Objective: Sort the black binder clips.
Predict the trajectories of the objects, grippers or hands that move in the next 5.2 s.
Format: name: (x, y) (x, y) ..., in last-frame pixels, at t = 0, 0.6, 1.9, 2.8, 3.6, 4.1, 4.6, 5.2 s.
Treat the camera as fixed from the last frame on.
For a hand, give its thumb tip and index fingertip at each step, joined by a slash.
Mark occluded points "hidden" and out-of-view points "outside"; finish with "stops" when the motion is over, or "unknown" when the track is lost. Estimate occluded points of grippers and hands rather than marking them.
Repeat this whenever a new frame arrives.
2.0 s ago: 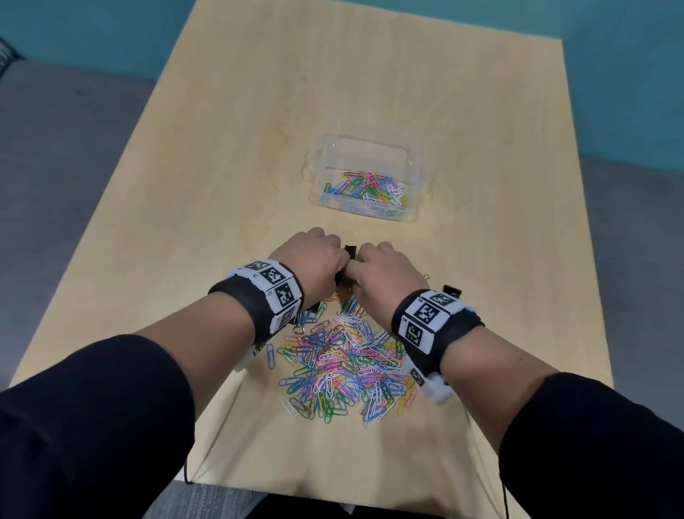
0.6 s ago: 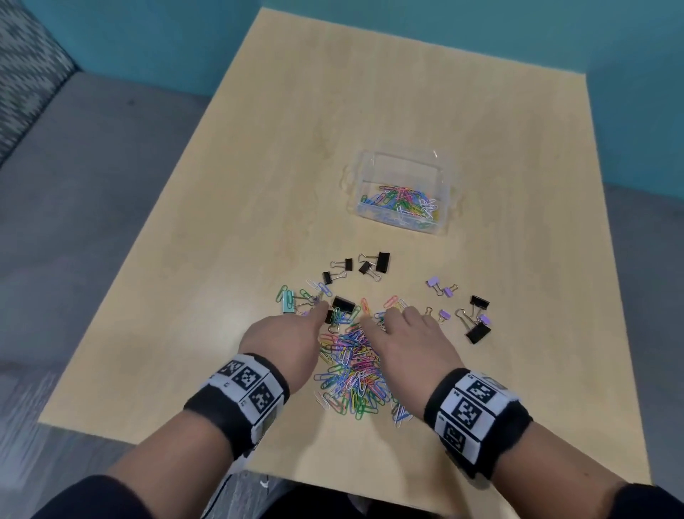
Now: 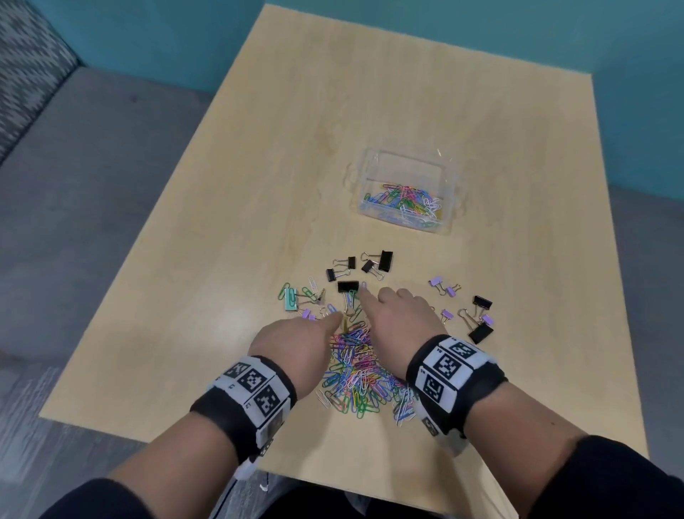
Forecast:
teal binder clip: (291, 299) hidden hidden (287, 300) (269, 283) stops
medium black binder clip: (347, 287) (347, 282) (329, 288) (358, 282) (360, 278) (370, 265) stops
left hand: (317, 335)/(341, 309) (322, 298)/(343, 268) (307, 271)/(320, 259) (285, 310)/(287, 296) (273, 289)/(261, 276) (292, 339)/(318, 307) (290, 329)/(304, 288) (282, 334)/(290, 304)
right hand: (380, 329)/(362, 285) (380, 343)/(357, 308) (372, 323)/(356, 302) (367, 285)/(360, 271) (377, 329)/(364, 323) (370, 319)/(345, 297) (371, 332)/(358, 323) (366, 333)/(348, 314)

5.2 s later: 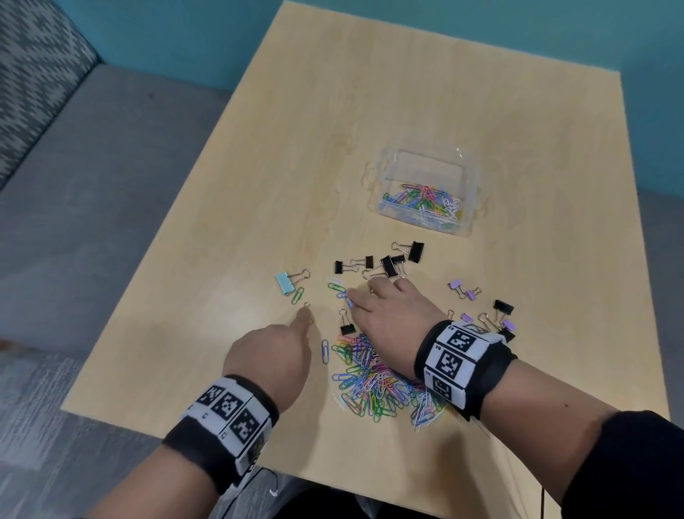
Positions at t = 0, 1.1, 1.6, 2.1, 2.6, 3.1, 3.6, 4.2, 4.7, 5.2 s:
small black binder clip: (347, 329) (343, 325) (330, 292) stops
pile of colorful paper clips: (382, 380) (373, 374) (391, 366) (391, 366) (402, 370) (385, 368) (382, 366) (384, 370) (401, 354) (403, 353)
left hand: (300, 334)/(307, 304) (321, 354)/(353, 321) (308, 348)/(311, 338) (308, 354)/(305, 319) (389, 364)/(383, 325) (323, 337)/(343, 319) (319, 353)/(344, 343) (369, 356)/(372, 327) (394, 381)/(401, 330) (359, 378)/(384, 369)
right hand: (384, 336)/(365, 315) (397, 370)/(375, 325) (458, 392)/(435, 360) (477, 425)/(451, 386) (426, 365)/(419, 324) (420, 344)/(411, 311) (430, 367)/(413, 332) (409, 367)/(397, 320) (415, 413)/(414, 352) (446, 386)/(421, 361)

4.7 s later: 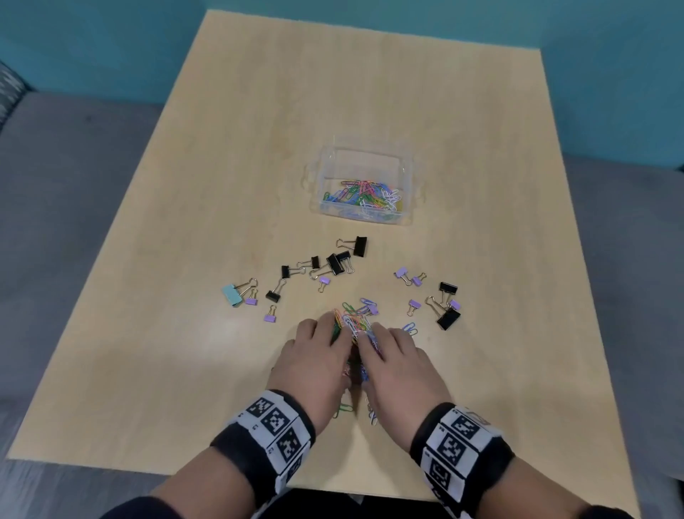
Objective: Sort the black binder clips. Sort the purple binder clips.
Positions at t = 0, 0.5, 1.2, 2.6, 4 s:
pile of colorful paper clips: (355, 348) (355, 346) (355, 359) (368, 364) (354, 343)
left hand: (347, 376)/(350, 325) (312, 378)/(335, 365) (335, 332)/(343, 331) (338, 336)/(344, 319) (323, 379)/(335, 355)
right hand: (372, 402)/(366, 344) (396, 372)/(371, 352) (382, 345)/(383, 342) (431, 341)/(410, 306) (389, 368)/(372, 349)

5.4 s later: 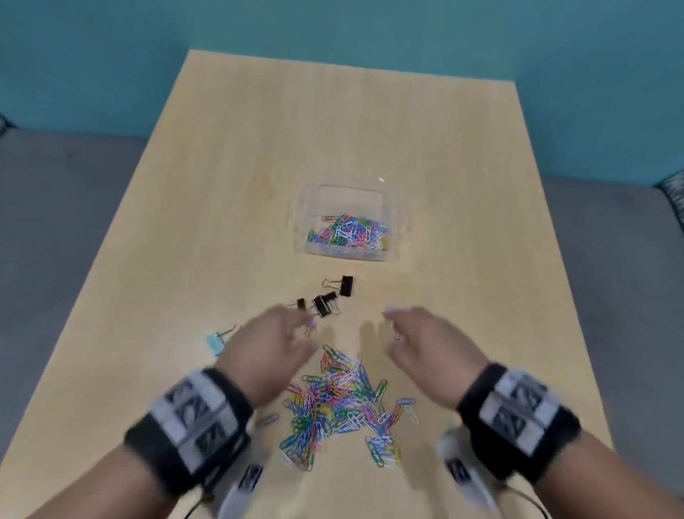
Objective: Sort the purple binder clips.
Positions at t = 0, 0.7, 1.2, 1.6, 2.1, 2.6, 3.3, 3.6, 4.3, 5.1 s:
pile of colorful paper clips: (340, 405) (342, 370) (346, 387) (343, 387) (344, 393) (344, 397) (338, 397) (348, 403) (341, 394) (348, 393)
left hand: (316, 342)/(313, 317) (322, 417)/(336, 384) (304, 433)/(318, 405) (298, 422)/(316, 410) (327, 374)/(327, 372) (344, 209)/(341, 205) (325, 430)/(323, 366) (313, 433)/(314, 371) (304, 403)/(318, 397) (329, 333)/(326, 319)
right hand: (390, 347)/(384, 326) (375, 425)/(352, 383) (390, 408)/(363, 389) (392, 400)/(361, 383) (373, 381)/(378, 375) (365, 213)/(374, 210) (353, 431)/(336, 351) (377, 449)/(378, 368) (386, 398)/(359, 383) (384, 324)/(388, 316)

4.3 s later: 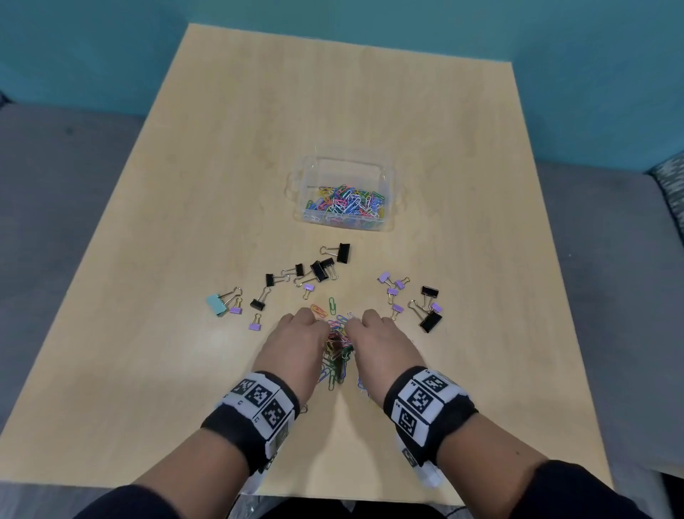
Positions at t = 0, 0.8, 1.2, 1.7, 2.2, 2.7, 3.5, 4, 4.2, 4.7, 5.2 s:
pile of colorful paper clips: (337, 349) (344, 344) (344, 344) (346, 347) (334, 364) (337, 350) (338, 352) (340, 344) (340, 344) (345, 356) (340, 357)
left hand: (302, 360)/(315, 353) (326, 287)/(324, 274) (338, 178)/(341, 172) (318, 319)/(329, 317) (296, 418)/(296, 348) (325, 358)/(330, 335) (313, 341)/(322, 340) (321, 206)/(323, 200) (340, 166)/(340, 163) (334, 356)/(332, 322) (318, 405)/(314, 335)
right hand: (379, 354)/(355, 340) (379, 281)/(382, 272) (370, 181)/(369, 174) (385, 332)/(370, 322) (383, 397)/(372, 342) (358, 359)/(346, 339) (362, 339)/(359, 343) (374, 214)/(375, 205) (360, 162)/(362, 160) (359, 350)/(347, 314) (358, 405)/(361, 333)

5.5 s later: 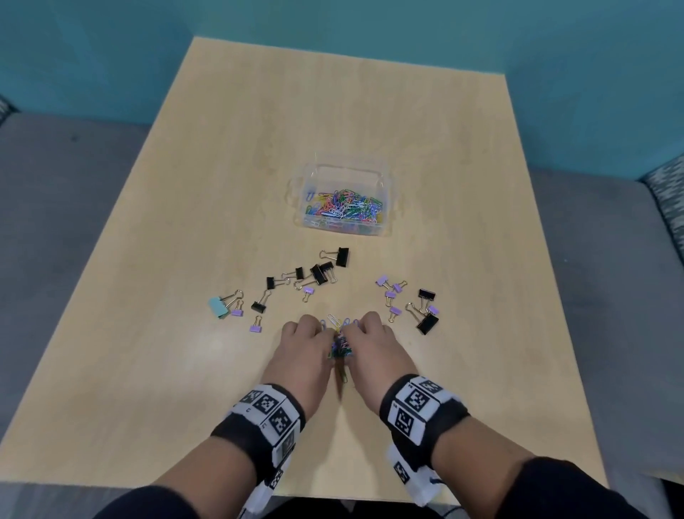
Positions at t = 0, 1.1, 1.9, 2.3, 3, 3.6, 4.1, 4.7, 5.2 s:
pile of colorful paper clips: (340, 345) (343, 342) (340, 353) (339, 362) (337, 360) (338, 353) (339, 348) (336, 357) (337, 360)
left hand: (327, 359)/(333, 341) (328, 229)/(328, 226) (336, 368)/(336, 320) (305, 397)/(310, 335) (304, 379)/(316, 369) (319, 331)/(318, 327) (339, 180)/(334, 174) (324, 367)/(327, 340) (320, 388)/(325, 333)
right hand: (357, 357)/(347, 341) (372, 229)/(373, 226) (363, 368)/(352, 330) (372, 415)/(374, 347) (378, 363)/(355, 346) (373, 335)/(370, 335) (370, 184)/(360, 175) (360, 378)/(342, 335) (355, 389)/(353, 331)

